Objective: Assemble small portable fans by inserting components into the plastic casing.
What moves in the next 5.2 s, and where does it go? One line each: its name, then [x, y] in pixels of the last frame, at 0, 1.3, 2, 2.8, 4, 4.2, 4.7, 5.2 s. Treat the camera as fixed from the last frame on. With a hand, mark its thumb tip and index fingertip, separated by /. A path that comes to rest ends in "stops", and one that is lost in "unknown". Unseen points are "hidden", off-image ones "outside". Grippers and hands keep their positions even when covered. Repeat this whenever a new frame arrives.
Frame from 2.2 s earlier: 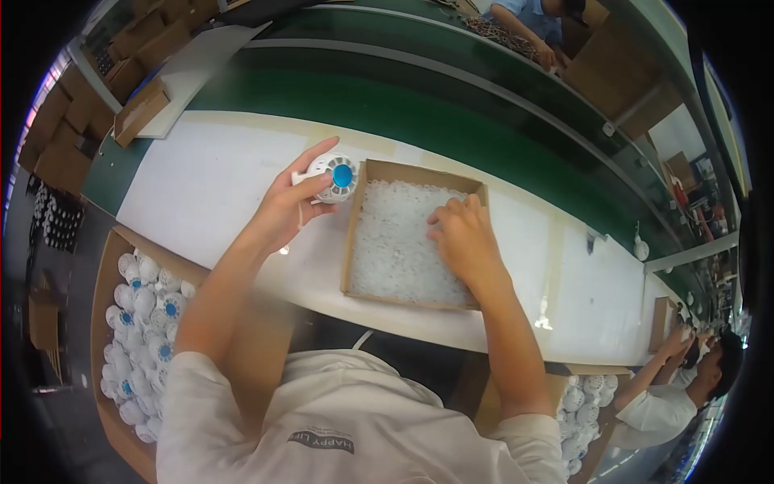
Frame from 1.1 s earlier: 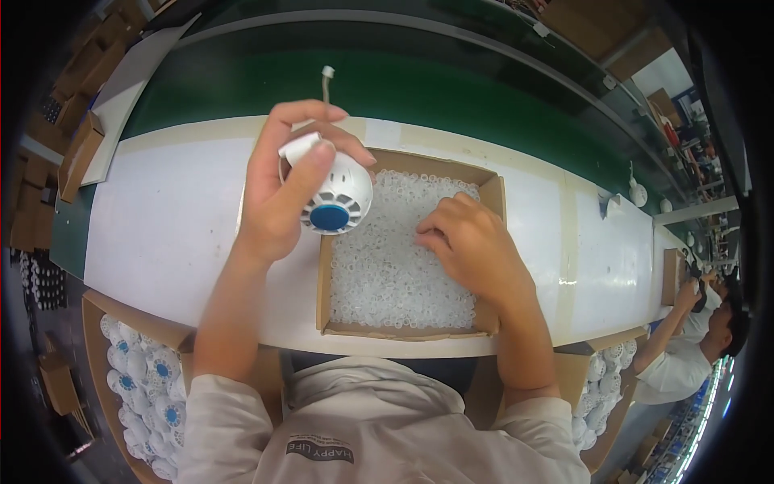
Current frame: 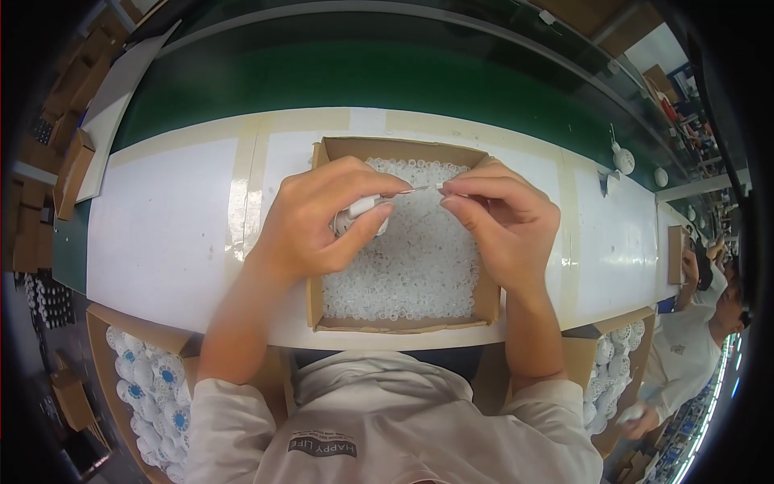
white mini fan head with blue cap: [360, 218] [387, 243] [396, 284] [349, 275] [415, 246] [388, 238] [385, 192] [374, 207]
small translucent plastic ring: [441, 188] [411, 237] [415, 253] hidden hidden hidden hidden hidden
left hand: [383, 206]/[400, 189] [418, 281]/[426, 180] [419, 290]/[441, 193] [359, 247]/[362, 214] [437, 273]/[451, 162] [388, 226]/[409, 142] [350, 146]/[386, 131] [403, 217]/[393, 181]
right hand: [448, 202]/[444, 190] [420, 244]/[421, 225] [416, 258]/[418, 243] [385, 247]/[389, 238] [418, 253]/[405, 218] [429, 234]/[425, 198] [437, 216]/[435, 206] [420, 238]/[430, 212]

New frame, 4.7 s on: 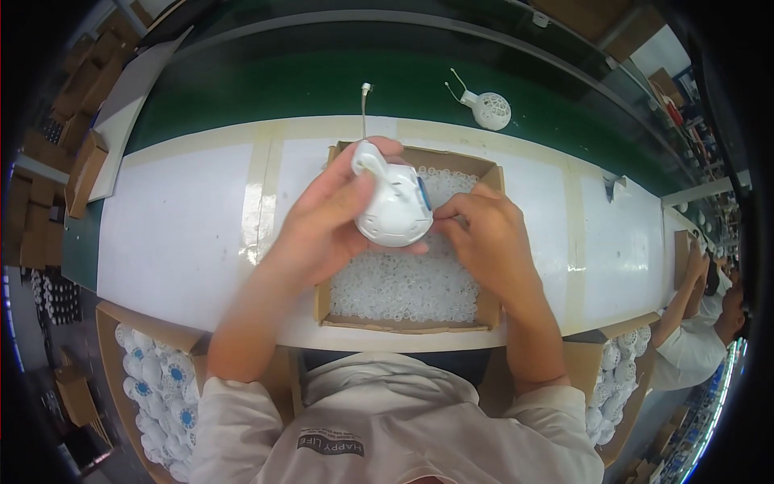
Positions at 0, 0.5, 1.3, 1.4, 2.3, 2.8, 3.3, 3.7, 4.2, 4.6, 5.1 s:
white mini fan head with blue cap: [393, 206] [382, 220] [423, 231] [412, 230] [373, 221] [438, 224] [461, 216] [145, 296] hidden hidden hidden
white mini fan head with blue cap: [491, 111] [491, 111] [491, 111] [491, 111] [491, 111] [491, 111] [491, 111] [491, 111] [491, 111] [321, 67] [485, 92]
small translucent plastic ring: hidden [438, 235] [457, 225] [446, 224] [462, 203] [469, 192] hidden hidden hidden hidden hidden
left hand: [358, 162]/[393, 145] [410, 230]/[400, 194] [452, 248]/[440, 209] [437, 244]/[428, 201] [352, 189]/[363, 163] [450, 203]/[457, 183] [481, 227]/[465, 187] [159, 287]/[143, 277] [117, 286]/[108, 270] [309, 77]/[285, 60] [398, 105]/[377, 51]
right hand: [444, 226]/[442, 217] [427, 249]/[436, 224] [454, 238]/[461, 214] [444, 243]/[450, 215] [433, 201]/[431, 175] [468, 205]/[471, 191] [483, 204]/[489, 196] [477, 214]/[465, 193] [489, 202]/[489, 194] [487, 205]/[492, 202] [488, 194]/[490, 183]

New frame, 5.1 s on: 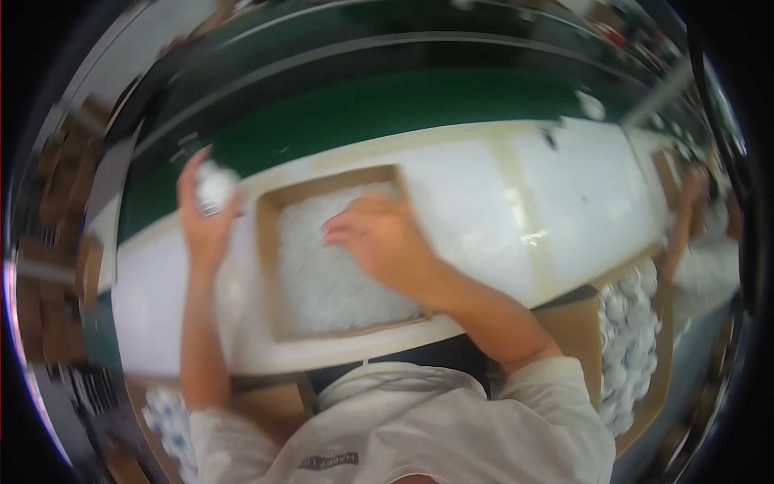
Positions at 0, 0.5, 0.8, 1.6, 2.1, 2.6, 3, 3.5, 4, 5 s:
white mini fan head with blue cap: [215, 190] [299, 247] [308, 237] [347, 271] [284, 225] [327, 211] [330, 211] [297, 265] [314, 283] [333, 280]
small translucent plastic ring: hidden hidden hidden hidden hidden hidden hidden [332, 212] [343, 223] [345, 244]
left hand: [243, 191]/[210, 154] [321, 249]/[306, 202] [327, 242]/[323, 198] [365, 282]/[335, 196] [309, 231]/[278, 170] [301, 199]/[311, 165] [305, 204]/[313, 169] [281, 246]/[313, 207] [310, 270]/[338, 239] [317, 261]/[317, 232]
right hand: [335, 236]/[329, 227] [341, 229]/[337, 213] [346, 225]/[344, 206] [354, 230]/[349, 220] [367, 219]/[358, 203] [393, 216]/[387, 208] [383, 207]/[383, 201] [339, 217]/[333, 202] [352, 225]/[341, 209] [350, 252]/[341, 240]

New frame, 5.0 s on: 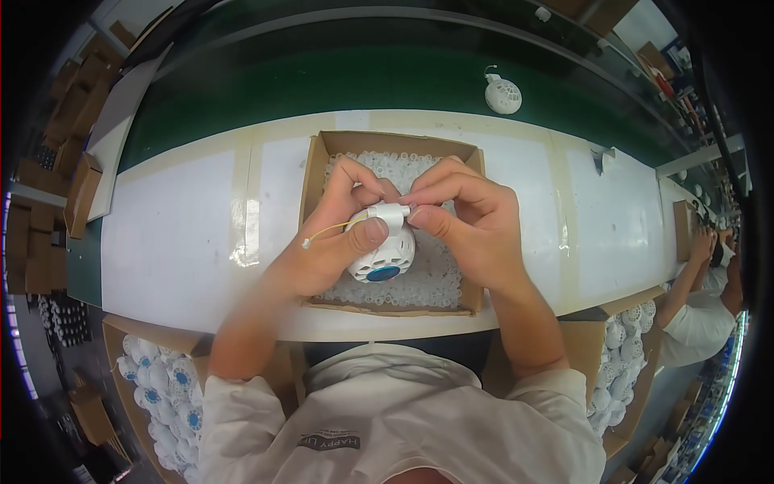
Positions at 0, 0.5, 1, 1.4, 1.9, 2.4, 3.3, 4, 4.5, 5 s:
white mini fan head with blue cap: [381, 247] [380, 276] [395, 298] [126, 354] hidden hidden hidden hidden hidden hidden
white mini fan head with blue cap: [503, 96] [503, 96] [503, 96] [503, 96] [503, 96] [401, 88] [417, 208] [442, 215] [455, 234] [394, 175]
small translucent plastic ring: [408, 211] [418, 226] hidden hidden hidden hidden hidden hidden hidden hidden
small translucent plastic ring: hidden hidden hidden hidden hidden [422, 212] [451, 205] [459, 187] hidden hidden
left hand: [382, 223]/[377, 189] [384, 210]/[393, 219] [414, 255]/[409, 235] [132, 350]/[115, 343] [103, 303]/[91, 293] [397, 101]/[379, 69] [428, 182]/[429, 170] [460, 222]/[482, 136] [469, 250]/[481, 156] [412, 170]/[396, 106]
right hand: [410, 221]/[405, 205] [421, 231]/[424, 217] [427, 249]/[429, 230] [438, 213]/[427, 200] [436, 217]/[433, 209] [430, 217]/[427, 207] [450, 212]/[443, 193] [460, 196]/[461, 182] [479, 208]/[482, 198] [451, 199]/[453, 190]

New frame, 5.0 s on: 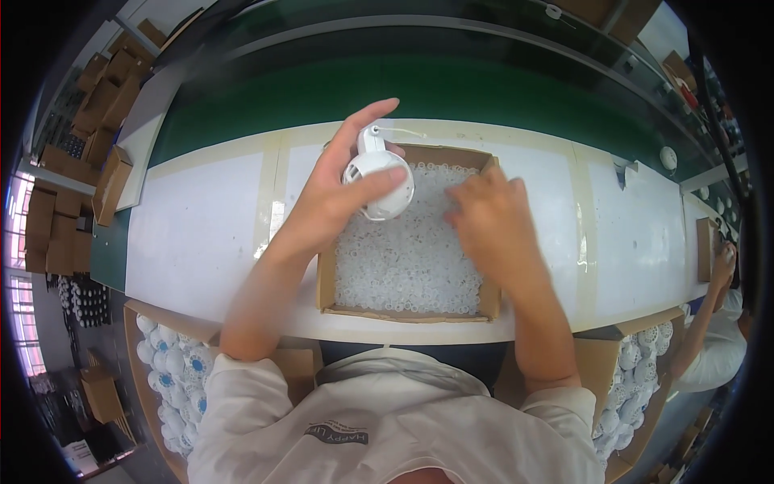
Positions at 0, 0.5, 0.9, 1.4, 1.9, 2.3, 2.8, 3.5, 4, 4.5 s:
white mini fan head with blue cap: [379, 183] [417, 197] [415, 215] [459, 194] [394, 225] [394, 224] [407, 220] [430, 254] [384, 280] [185, 382]
small translucent plastic ring: hidden hidden hidden hidden [455, 200] [469, 200] [454, 195] [455, 220] hidden hidden
left hand: [406, 176]/[395, 112] [321, 124]/[365, 110] [305, 139]/[372, 130] [346, 146]/[396, 145] [394, 209]/[439, 193] [394, 204]/[436, 192] [419, 202]/[444, 177] [450, 221]/[469, 183] [421, 283]/[421, 223] [200, 382]/[182, 365]
right hand: [455, 205]/[457, 196] [442, 216]/[446, 214] [457, 210]/[462, 205] [459, 188]/[448, 169] [455, 202]/[457, 183] [464, 209]/[467, 191] [458, 207]/[459, 187] [453, 227]/[460, 214] [455, 243]/[447, 214] [468, 209]/[471, 205]

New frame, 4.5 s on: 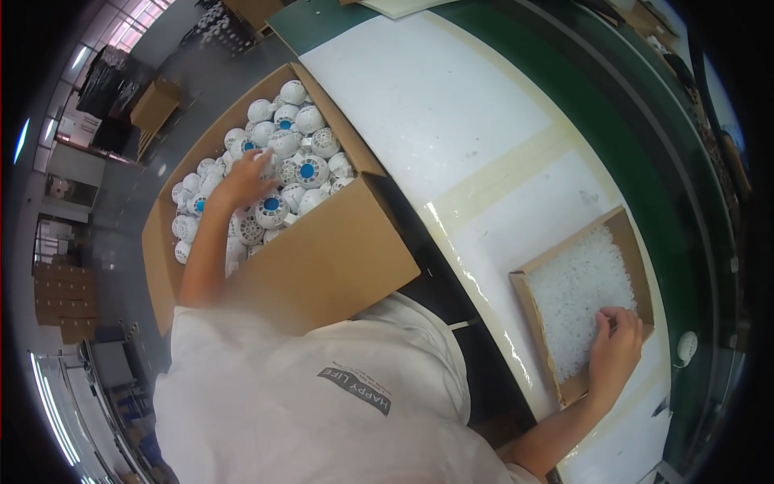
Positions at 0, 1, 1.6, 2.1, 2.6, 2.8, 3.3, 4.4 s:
white mini fan head with blue cap: [686, 347] [689, 331] [701, 280] [629, 288] [624, 292] [618, 291] [625, 286] [587, 334]
left hand: [266, 177]/[268, 149] [677, 308]/[691, 314] [700, 259]/[695, 246] [636, 303]/[631, 295] [617, 316]/[629, 293] [609, 321]/[624, 300] [612, 322]/[635, 293] [621, 357]/[632, 329]
right hand: [605, 316]/[609, 315] [596, 317]/[599, 311] [633, 302]/[638, 299] [639, 309]/[645, 299] [654, 313]/[651, 301] [654, 318]/[651, 304] [635, 314]/[643, 306] [607, 341]/[622, 338]

